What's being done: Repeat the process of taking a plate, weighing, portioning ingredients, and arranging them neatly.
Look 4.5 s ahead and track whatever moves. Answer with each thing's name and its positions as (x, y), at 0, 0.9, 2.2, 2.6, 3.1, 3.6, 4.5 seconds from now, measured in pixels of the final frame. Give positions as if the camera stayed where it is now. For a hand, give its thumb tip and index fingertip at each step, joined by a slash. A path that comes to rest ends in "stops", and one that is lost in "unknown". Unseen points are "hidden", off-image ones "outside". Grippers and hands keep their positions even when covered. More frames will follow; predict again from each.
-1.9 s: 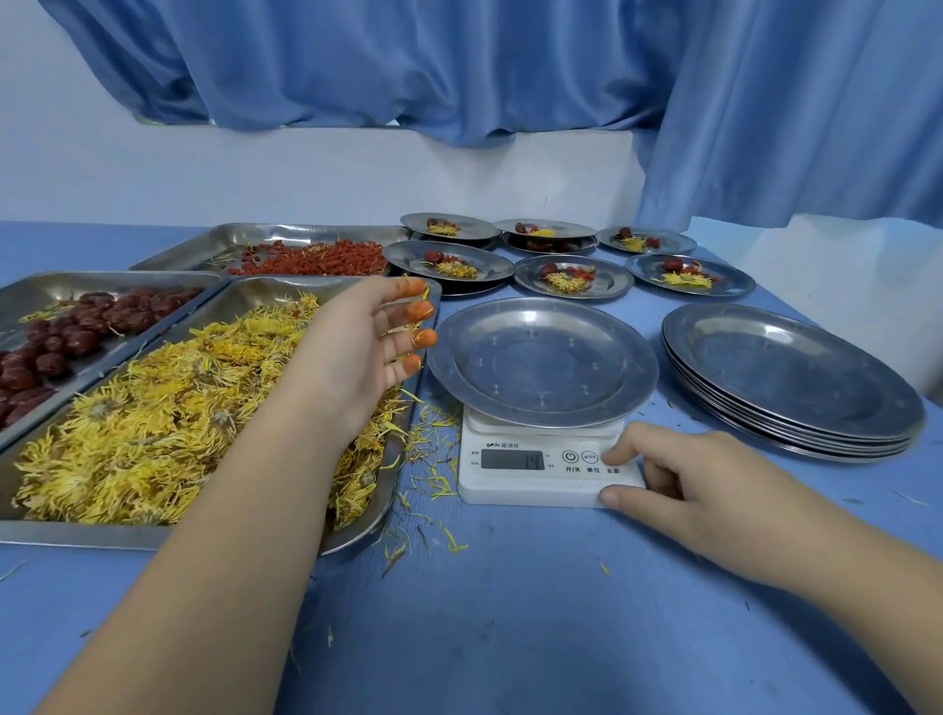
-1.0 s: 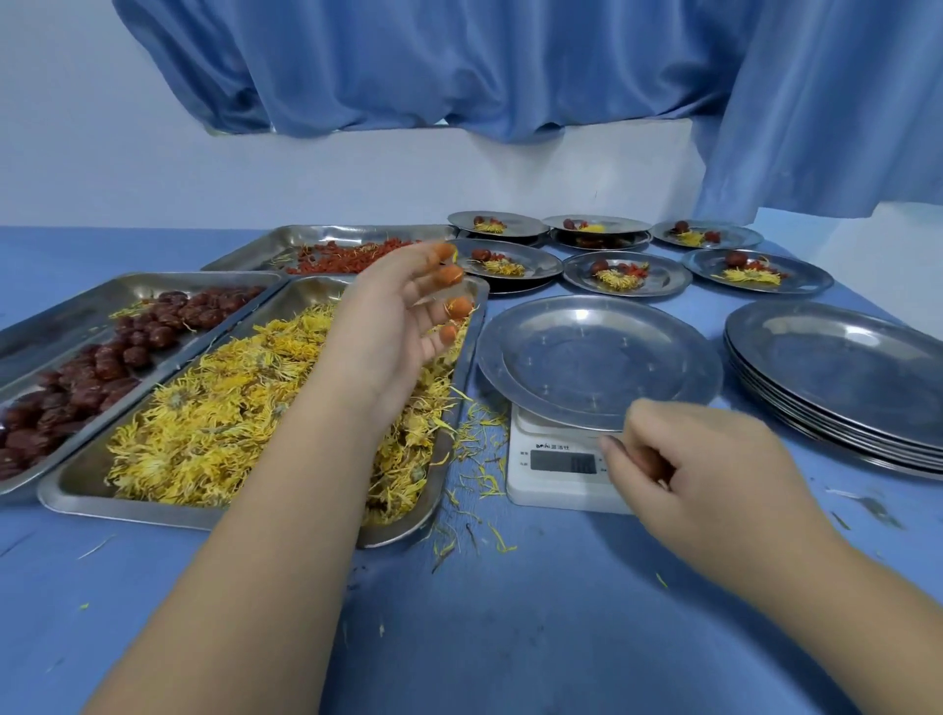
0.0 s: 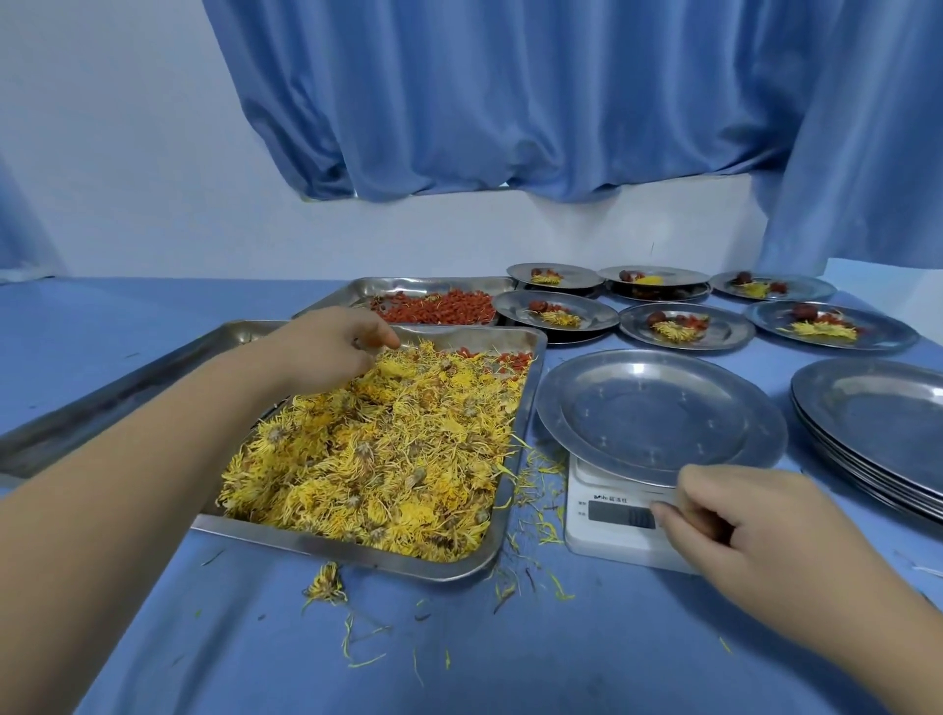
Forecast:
pinch of yellow chrysanthemums: hidden (380, 340) (361, 396) (365, 391) (558, 359) (622, 398) (622, 398)
left hand: (378, 359)/(403, 344) (392, 312)/(400, 325) (389, 420)/(389, 416) (387, 382)/(383, 400) (569, 335)/(569, 362) (660, 352)/(661, 367) (296, 292)/(311, 309)
right hand: (659, 518)/(732, 532) (661, 514)/(743, 531) (665, 514)/(745, 539) (669, 510)/(749, 536) (730, 448)/(815, 485) (726, 446)/(813, 483) (510, 417)/(529, 452)

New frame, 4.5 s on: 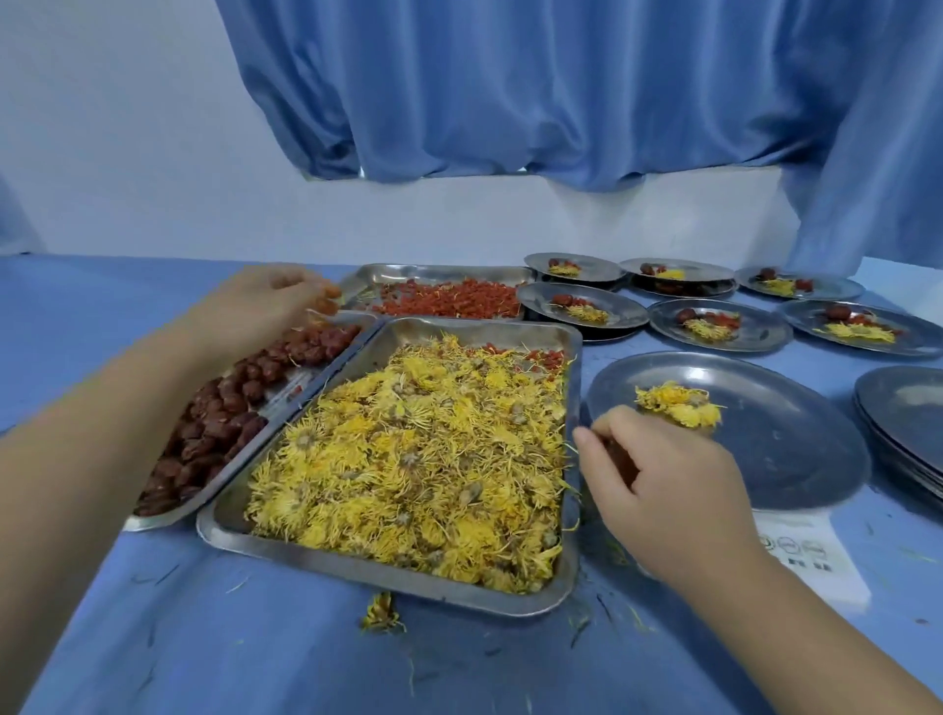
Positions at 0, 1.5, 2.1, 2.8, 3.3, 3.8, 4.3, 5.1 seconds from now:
dried red date: hidden (570, 379) (645, 429) stops
pinch of red goji berries: hidden hidden hidden hidden hidden hidden (488, 300) (546, 292)
left hand: (328, 285)/(343, 304) (575, 390)/(584, 370) (627, 396)/(619, 370) (468, 297)/(469, 302) (490, 319)/(504, 333) (479, 315)/(498, 324) (487, 305)/(492, 300) (543, 291)/(556, 279)
right hand: (581, 432)/(602, 470) (785, 361)/(790, 413) (772, 321)/(759, 358) (662, 283)/(687, 321) (675, 274)/(712, 305) (682, 268)/(703, 304) (687, 264)/(704, 302) (710, 247)/(726, 288)

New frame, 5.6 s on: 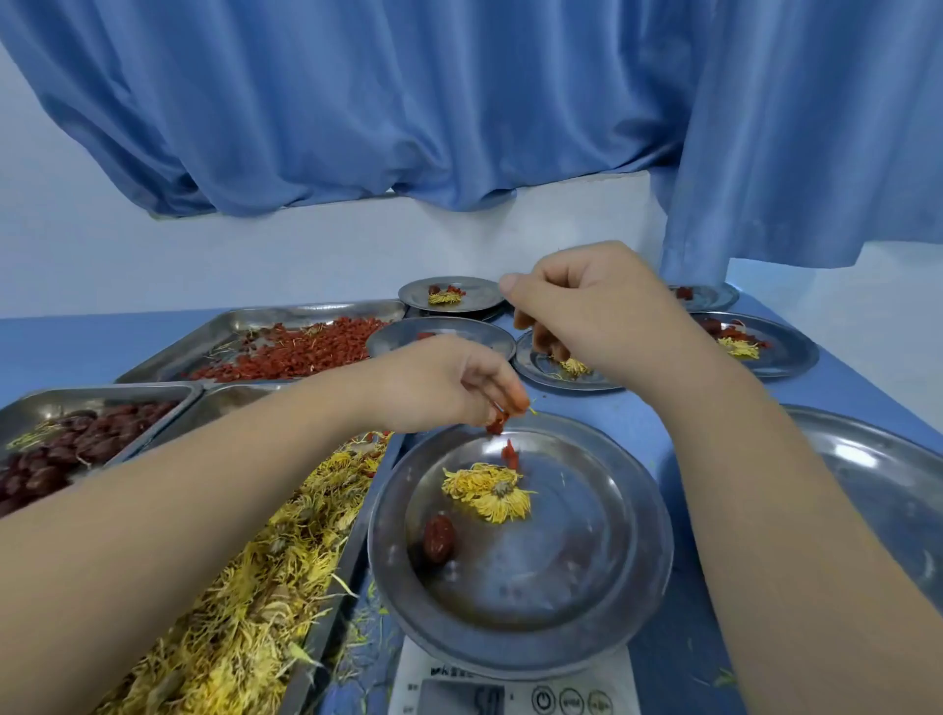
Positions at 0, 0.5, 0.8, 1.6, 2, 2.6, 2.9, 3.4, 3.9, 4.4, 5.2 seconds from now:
round steel plate: (520, 537) (520, 537) (520, 537) (520, 537) (518, 517) (537, 413) (563, 326) (577, 327) (571, 344) stops
pinch of yellow chrysanthemums: (488, 491) (488, 491) (488, 491) (488, 491) (488, 491) (506, 398) (542, 324) (564, 323) (559, 340) stops
dried red date: (439, 538) (439, 538) (439, 538) (439, 538) (439, 538) (463, 420) (504, 338) (529, 329) (524, 345) (526, 336) (523, 345)
pinch of red goji berries: (502, 439) (499, 456) (499, 456) (499, 456) (499, 456) (520, 377) (557, 314) (577, 316) (576, 332) stops
left hand: (490, 417)/(522, 407) (509, 411)/(522, 390) (493, 377)/(511, 375) (367, 424)/(397, 416) (349, 437)/(370, 436) (310, 430)/(329, 424) (298, 422)/(323, 409) (288, 409)/(326, 390) (286, 411)/(322, 393) (293, 408)/(329, 391) (297, 409)/(329, 400)
right hand: (502, 271)/(529, 323) (546, 277)/(568, 318) (597, 314)/(629, 362) (627, 561)/(667, 591) (632, 567)/(656, 581) (633, 451)/(648, 450) (622, 339)/(629, 316) (611, 350)/(625, 338) (615, 378)/(649, 358) (591, 373)/(608, 363) (567, 376)/(570, 367)

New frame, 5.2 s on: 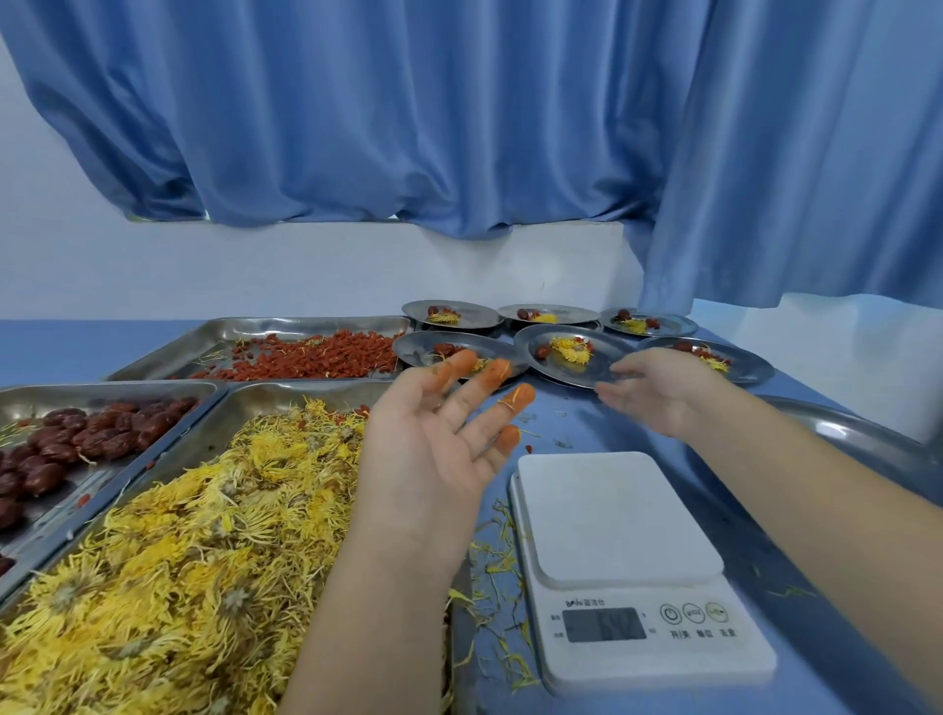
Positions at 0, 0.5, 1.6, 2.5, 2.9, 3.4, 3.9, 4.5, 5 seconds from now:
round steel plate: (847, 445) (847, 445) (885, 467) (617, 495) (638, 505) (652, 499) stops
left hand: (451, 365)/(480, 357) (526, 381)/(550, 369) (530, 403)/(552, 396) (470, 378)/(487, 367) (470, 381)/(488, 368) (475, 385)/(493, 372) (478, 386)/(494, 372) (516, 408)/(537, 408) (525, 412)/(540, 420)
right hand: (610, 370)/(608, 364) (805, 487)/(785, 439) (894, 528)/(888, 525) (746, 568)/(746, 582) (726, 624)/(721, 577) (773, 669)/(747, 631) (753, 688)/(732, 617) (743, 665)/(734, 646) (688, 552)/(810, 598)

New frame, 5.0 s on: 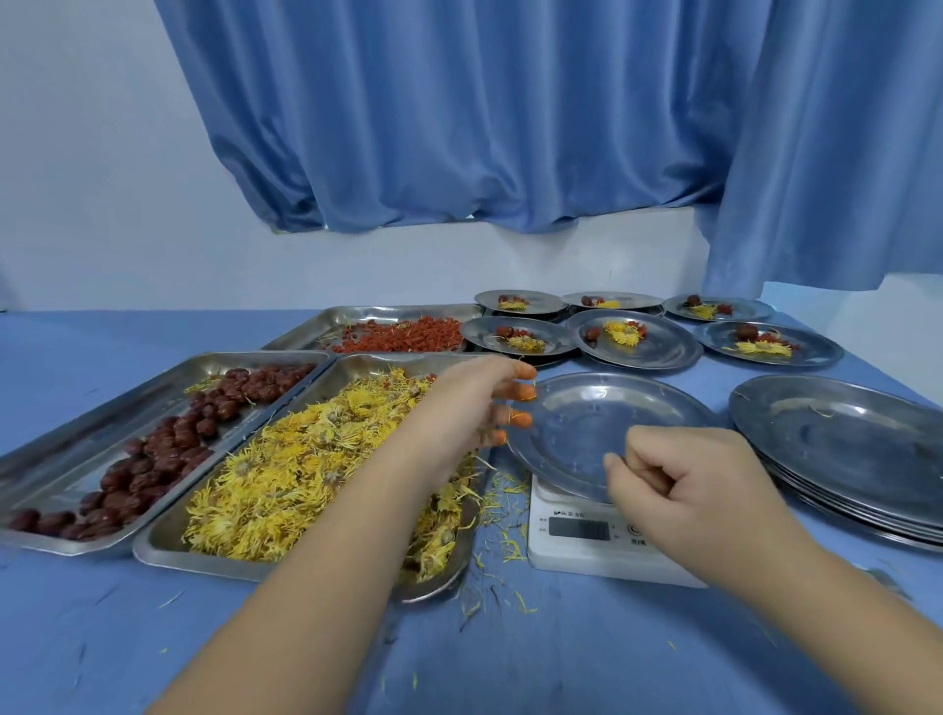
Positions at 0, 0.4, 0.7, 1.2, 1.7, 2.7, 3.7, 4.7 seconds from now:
pinch of yellow chrysanthemums: hidden hidden (360, 404) (351, 366) (366, 373) (522, 355) (581, 445) (581, 445)
left hand: (521, 366)/(537, 374) (364, 331)/(370, 365) (364, 400)/(357, 388) (342, 365)/(350, 354) (364, 358)/(365, 369) (521, 353)/(527, 362) (493, 356)/(505, 365) (195, 440)/(233, 441)
right hand: (613, 460)/(679, 485) (585, 515)/(644, 537) (586, 503)/(651, 531) (582, 508)/(645, 528) (590, 509)/(654, 532) (633, 455)/(703, 488) (572, 469)/(623, 505) (464, 484)/(454, 481)

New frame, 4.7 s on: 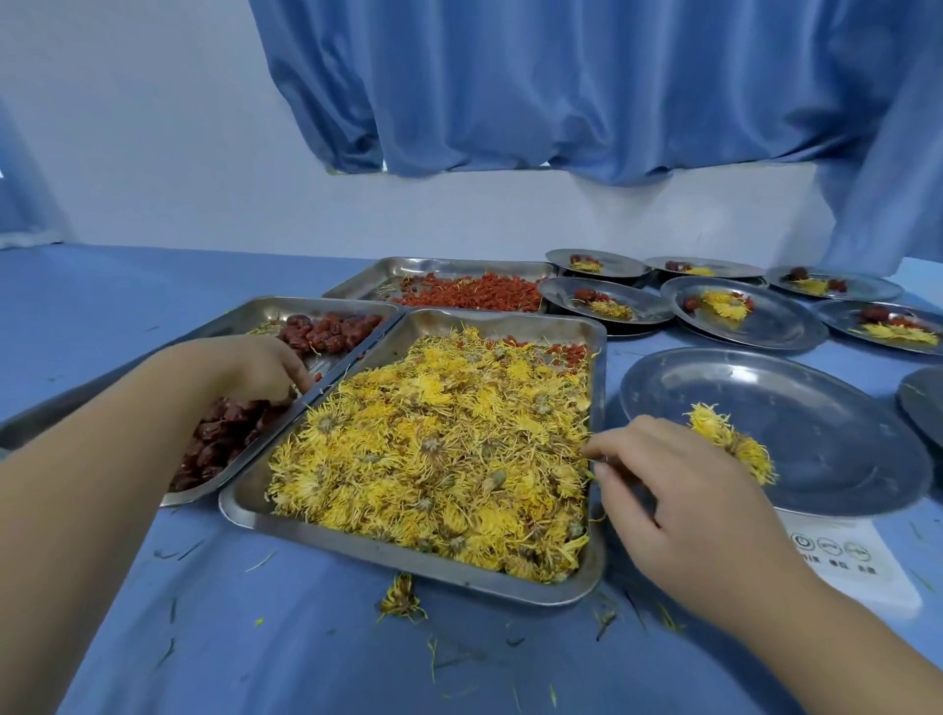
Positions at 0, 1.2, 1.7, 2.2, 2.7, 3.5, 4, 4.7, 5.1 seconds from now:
dried red date: hidden (280, 377) (540, 345) (697, 371) (698, 402) stops
left hand: (269, 390)/(307, 394) (277, 368)/(289, 364) (542, 320)/(560, 314) (699, 364)/(731, 349) (594, 269)/(610, 267) (504, 302)/(516, 315) (493, 308)/(496, 316) (492, 300)/(506, 298) (502, 294)/(510, 287)
right hand: (602, 472)/(585, 467) (637, 460)/(617, 465) (830, 369)/(808, 365) (865, 353)/(848, 350) (756, 232)/(737, 233) (735, 270)/(729, 278) (737, 273)/(728, 287) (723, 282)/(721, 301) (723, 282)/(718, 302)

